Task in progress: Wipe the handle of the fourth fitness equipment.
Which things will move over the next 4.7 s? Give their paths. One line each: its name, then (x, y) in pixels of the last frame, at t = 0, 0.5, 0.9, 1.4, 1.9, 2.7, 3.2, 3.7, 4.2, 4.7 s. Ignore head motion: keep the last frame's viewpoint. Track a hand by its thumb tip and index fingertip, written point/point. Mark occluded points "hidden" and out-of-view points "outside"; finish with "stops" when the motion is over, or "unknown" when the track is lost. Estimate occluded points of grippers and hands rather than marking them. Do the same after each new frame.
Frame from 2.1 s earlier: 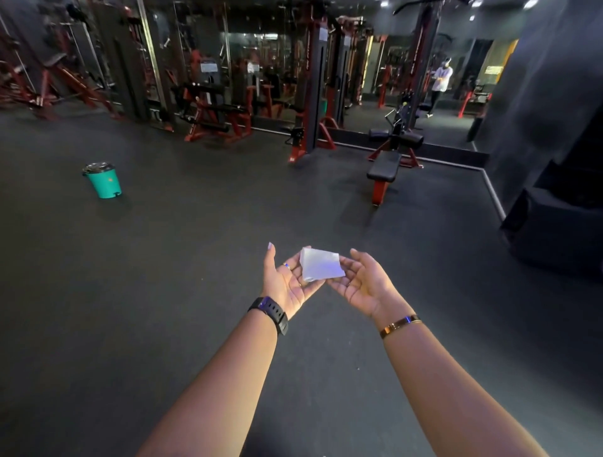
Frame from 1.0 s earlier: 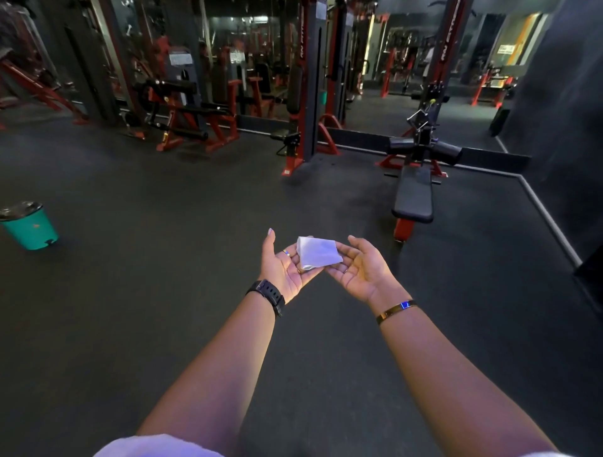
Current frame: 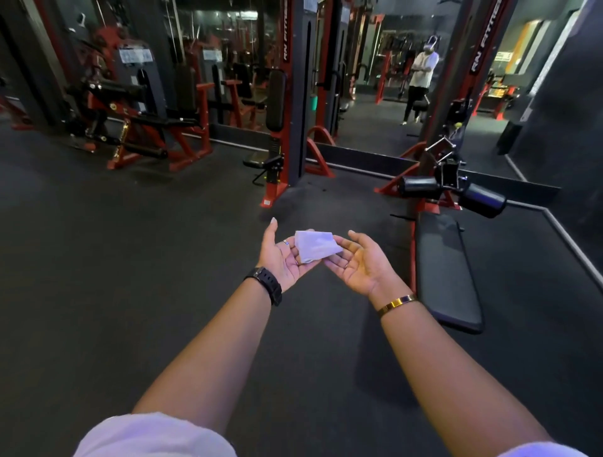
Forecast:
white folded wipe: (317, 245) (330, 173) (329, 140) (321, 116) (326, 106) (327, 87) (331, 79) (336, 71) stops
left hand: (278, 219)/(313, 235) (309, 154)/(329, 167) (312, 126)/(327, 136) (309, 105)/(321, 114) (316, 98)/(325, 104) (324, 86)/(327, 85) (329, 76)/(332, 77) (331, 71)/(332, 65) stops
right hand: (346, 235)/(331, 240) (350, 164)/(340, 167) (342, 132)/(335, 135) (332, 111)/(327, 114) (334, 101)/(330, 102) (332, 85)/(330, 84) (332, 77)/(330, 78) (335, 70)/(337, 69) stops

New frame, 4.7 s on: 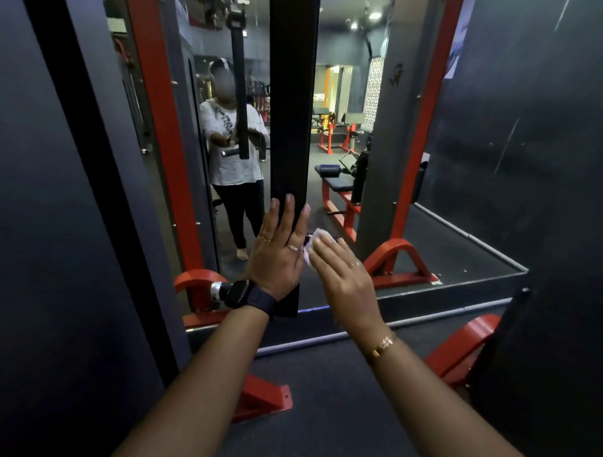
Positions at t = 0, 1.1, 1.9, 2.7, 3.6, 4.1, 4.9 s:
white folded wipe: (316, 244) (341, 239) (349, 262) (336, 294) (344, 323) (340, 321) (328, 231)
left hand: (301, 237)/(306, 202) (323, 253)/(333, 219) (325, 253)/(331, 221) (324, 262)/(329, 224) (319, 266)/(329, 225) (317, 267)/(329, 225) (325, 261)/(326, 225)
right hand: (327, 261)/(319, 246) (353, 255)/(344, 236) (364, 280)/(356, 256) (347, 305)/(334, 290) (362, 310)/(339, 308) (355, 304)/(333, 309) (334, 258)/(331, 232)

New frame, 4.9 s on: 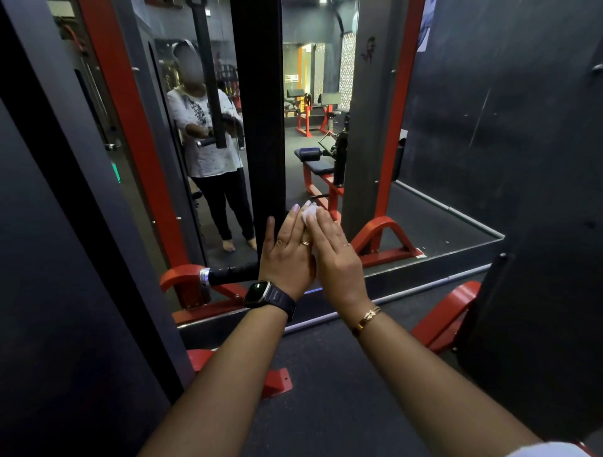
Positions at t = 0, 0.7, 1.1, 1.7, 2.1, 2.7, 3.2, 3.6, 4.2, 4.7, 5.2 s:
white folded wipe: (310, 213) (323, 223) (346, 226) (345, 216) (333, 232) (326, 228) (298, 218) (308, 228) (299, 228) (341, 252) (350, 252)
left hand: (310, 244)/(308, 208) (320, 233)/(309, 206) (348, 216)/(335, 189) (335, 223)/(318, 198) (332, 226)/(313, 205) (332, 239)/(305, 219) (334, 235)/(307, 210) (327, 242)/(301, 234) (339, 260)/(310, 237) (316, 221)/(282, 210) (310, 228)/(273, 226)
right hand: (318, 240)/(313, 214) (339, 246)/(331, 218) (351, 227)/(346, 206) (349, 220)/(339, 198) (333, 235)/(328, 219) (334, 232)/(322, 220) (306, 221)/(295, 214) (318, 235)/(308, 232) (303, 237)/(298, 227) (339, 258)/(344, 246) (344, 256)/(350, 246)

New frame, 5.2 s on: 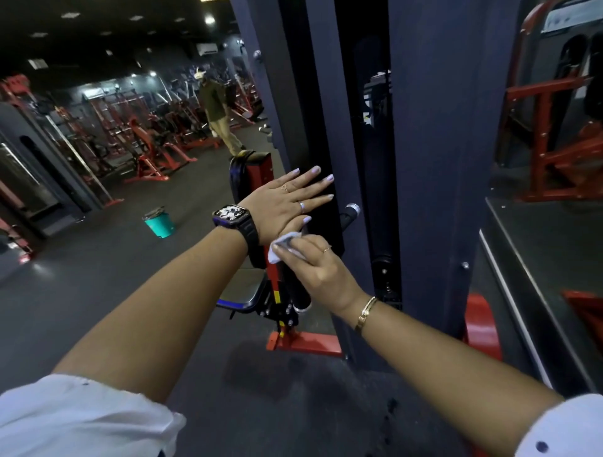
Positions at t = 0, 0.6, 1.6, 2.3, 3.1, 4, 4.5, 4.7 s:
white folded wipe: (284, 247) (286, 275) (296, 276) (298, 308) (298, 274) (289, 252) (344, 313) (326, 298)
left hand: (313, 211)/(327, 189) (309, 211)/(325, 190) (312, 212)/(327, 195) (310, 211)/(327, 196) (311, 211)/(325, 202) (311, 212)/(325, 193) (315, 211)/(330, 194) (318, 212)/(333, 194)
right hand: (292, 251)/(280, 237) (297, 280)/(284, 274) (313, 292)/(295, 270) (318, 287)/(297, 295) (317, 299)/(302, 273) (284, 277)/(273, 270) (341, 316)/(330, 311) (325, 293)/(315, 290)

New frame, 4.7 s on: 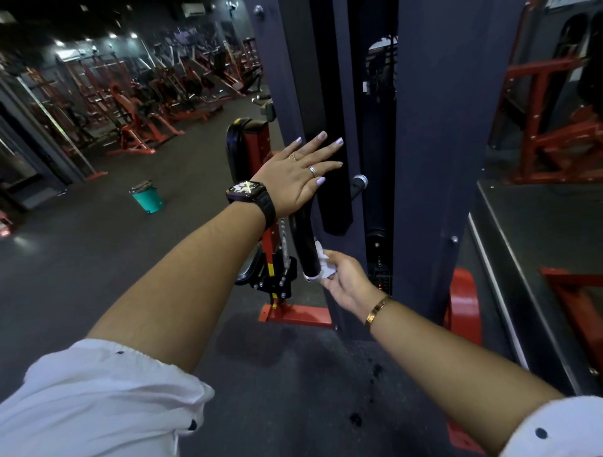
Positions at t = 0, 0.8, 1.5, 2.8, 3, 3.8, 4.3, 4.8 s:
white folded wipe: (325, 262) (327, 253) (298, 200) (244, 189) (254, 172) (329, 181) (347, 137) hidden
left hand: (323, 175)/(337, 159) (324, 175)/(336, 160) (285, 190)/(300, 159) (242, 187)/(244, 181) (253, 169)/(256, 165) (338, 172)/(338, 172) (364, 156)/(376, 178) (372, 151)/(388, 184)
right hand: (324, 258)/(315, 255) (332, 250)/(323, 245) (295, 211)/(290, 197) (253, 188)/(247, 182) (266, 166)/(259, 164) (326, 175)/(330, 174) (344, 147)/(350, 135) (352, 185)/(359, 185)

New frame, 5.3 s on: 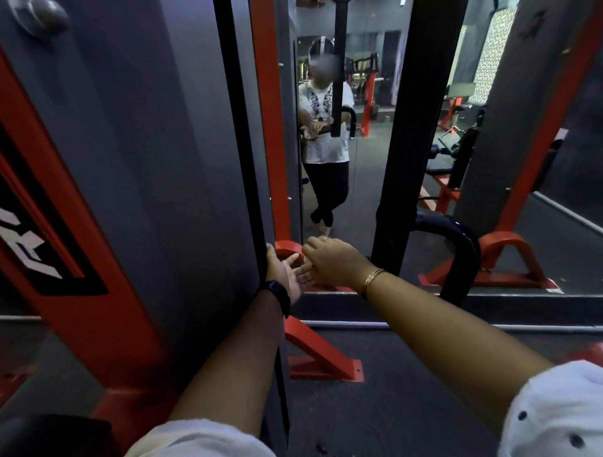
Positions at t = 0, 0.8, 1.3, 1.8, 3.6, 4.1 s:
white folded wipe: hidden (327, 260) (359, 248) (350, 249) (308, 249) (299, 259)
left hand: (270, 241)/(303, 253) (318, 277)/(316, 245) (315, 280)/(315, 244) (311, 278)/(314, 242) (288, 262)/(292, 257) (283, 250)/(314, 248)
right hand: (315, 271)/(318, 264) (338, 273)/(336, 253) (355, 270)/(354, 249) (353, 268)/(357, 250) (311, 242)/(311, 242) (311, 273)/(311, 277)

